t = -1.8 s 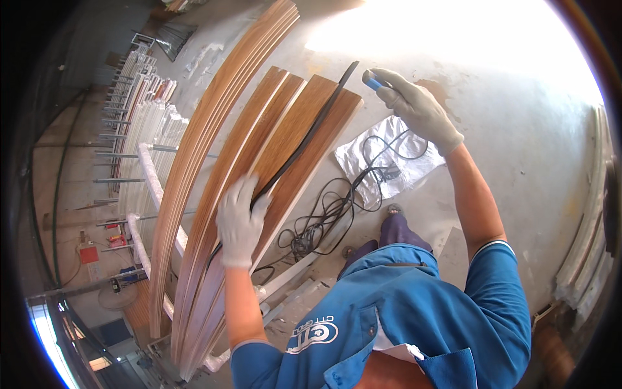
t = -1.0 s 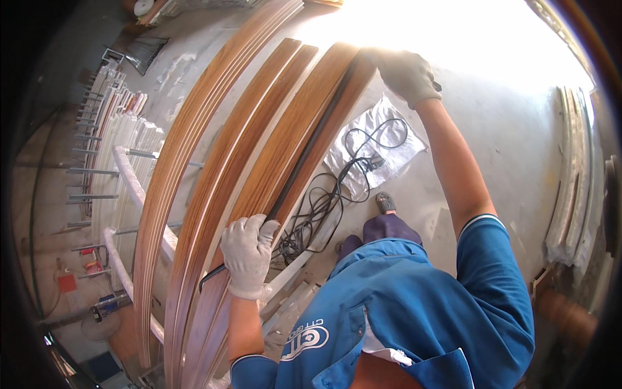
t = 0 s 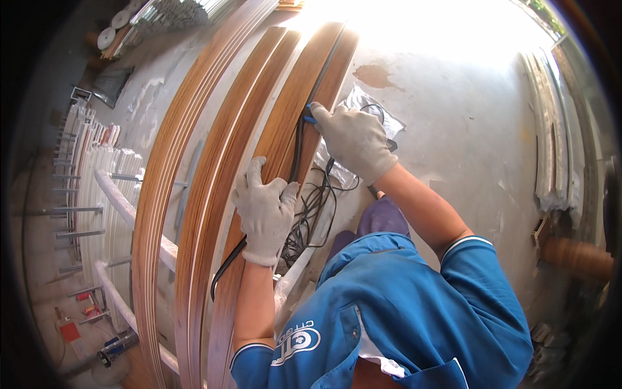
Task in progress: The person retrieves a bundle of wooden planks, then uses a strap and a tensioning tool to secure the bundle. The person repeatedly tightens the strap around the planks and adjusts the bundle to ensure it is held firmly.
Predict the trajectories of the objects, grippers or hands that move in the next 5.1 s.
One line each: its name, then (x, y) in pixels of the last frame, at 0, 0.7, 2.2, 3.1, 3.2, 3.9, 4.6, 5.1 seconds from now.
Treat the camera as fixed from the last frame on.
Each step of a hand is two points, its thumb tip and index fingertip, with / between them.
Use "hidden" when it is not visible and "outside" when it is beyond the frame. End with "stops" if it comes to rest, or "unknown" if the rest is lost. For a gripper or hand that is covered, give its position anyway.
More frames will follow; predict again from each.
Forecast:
blue utility knife: (310, 115) hidden (308, 120) (253, 293) (252, 294) (254, 292) (234, 362) (234, 371)
long black rubber strip: (296, 160) (297, 161) (252, 285) (244, 309) (238, 314) (232, 370) (231, 375) (220, 387)
left hand: (295, 187)/(283, 191) (297, 185)/(286, 190) (243, 332)/(235, 331) (246, 326)/(238, 320) (239, 335)/(229, 328) outside (231, 385)/(227, 382) outside
right hand: (327, 117)/(327, 106) (356, 41)/(355, 39) (311, 123)/(316, 112) (256, 301)/(258, 286) (255, 302)/(257, 286) (255, 299)/(257, 283) (239, 368)/(240, 360) (239, 377)/(236, 367)

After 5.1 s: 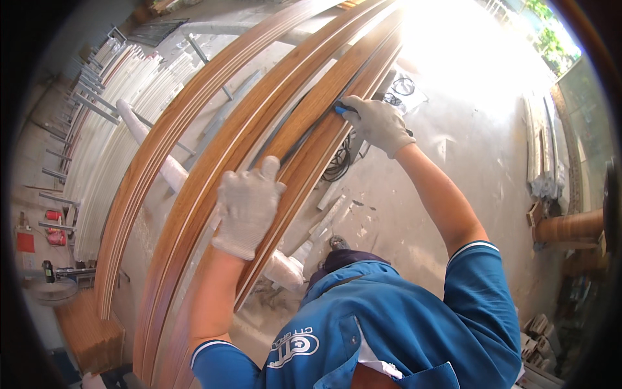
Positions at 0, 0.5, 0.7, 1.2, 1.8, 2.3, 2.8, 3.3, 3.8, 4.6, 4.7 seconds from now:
blue utility knife: (343, 109) (312, 146) (363, 100) (423, 100) (286, 59) (114, 350) (307, 121) (340, 182) (328, 170) (371, 82) (372, 79)
long black rubber strip: (295, 148) (280, 165) (303, 119) (302, 98) (281, 291) (209, 340) (229, 327) (279, 263) (291, 206) (269, 207) (269, 206)
left hand: (278, 182)/(264, 176) (292, 178)/(282, 167) (284, 137)/(281, 127) (239, 118)/(229, 119) (230, 289)/(222, 262) (197, 178)/(202, 164) (139, 371)/(141, 380) (264, 285)/(245, 268) (281, 235)/(273, 222) (259, 241)/(248, 238) (259, 242)/(249, 239)
right hand: (349, 114)/(348, 104) (309, 157)/(309, 137) (348, 122)/(346, 111) (397, 119)/(391, 107) (270, 75)/(270, 61) (148, 380)/(136, 378) (288, 137)/(289, 115) (322, 183)/(326, 183) (323, 174)/(321, 175) (375, 85)/(379, 81) (374, 82)/(379, 78)

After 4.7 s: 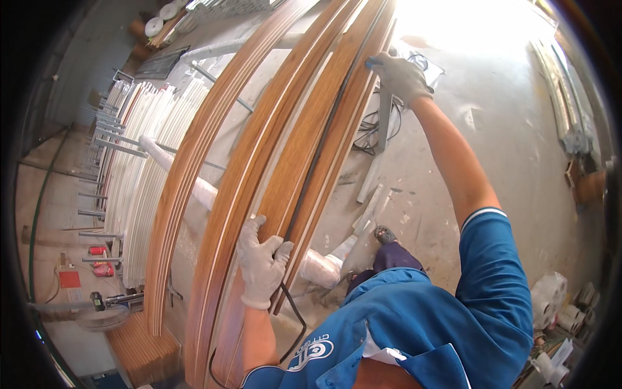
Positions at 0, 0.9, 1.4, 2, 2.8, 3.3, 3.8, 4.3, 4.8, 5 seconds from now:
blue utility knife: (372, 63) (306, 187) (308, 187) (310, 187) (258, 312) (261, 313) (263, 309) (264, 308) (258, 318) (248, 339)
long black rubber strip: (295, 209) (298, 284) (270, 305) (252, 322) (252, 326) (236, 374) (231, 373) (237, 378) stops
left hand: (291, 245)/(281, 244) (298, 231)/(290, 227) (269, 329)/(267, 319) (248, 346)/(241, 343) (252, 339)/(247, 333) outside/(236, 388) outside/(224, 386) outside/(228, 388) outside/(233, 388) (236, 388)/(233, 386)
right hand: (375, 66)/(379, 61) (314, 193)/(327, 186) (312, 196)/(318, 183) (312, 193)/(319, 178) (263, 320)/(268, 309) (264, 320)/(267, 309) (265, 316)/(269, 305) (265, 315)/(270, 303) (260, 324)/(269, 319) (255, 347)/(261, 344)

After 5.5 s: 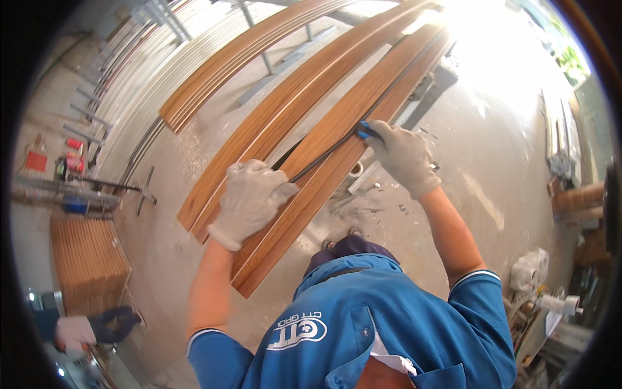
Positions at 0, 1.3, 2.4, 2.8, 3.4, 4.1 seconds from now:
blue utility knife: (367, 131) (389, 118) (362, 141) (306, 218) (306, 221) (314, 214)
long black rubber strip: (313, 164) (260, 264) (273, 254) (264, 270) (258, 268) (255, 267)
left hand: (293, 190)/(282, 187) (229, 305)/(223, 298) (243, 303)/(238, 294) (242, 301)/(241, 288) (246, 291)/(239, 285) (242, 286)/(238, 278)
right hand: (372, 141)/(375, 130) (388, 120)/(396, 110) (361, 146)/(374, 145) (309, 232)/(317, 216) (305, 230)/(314, 214) (314, 222)/(322, 206)

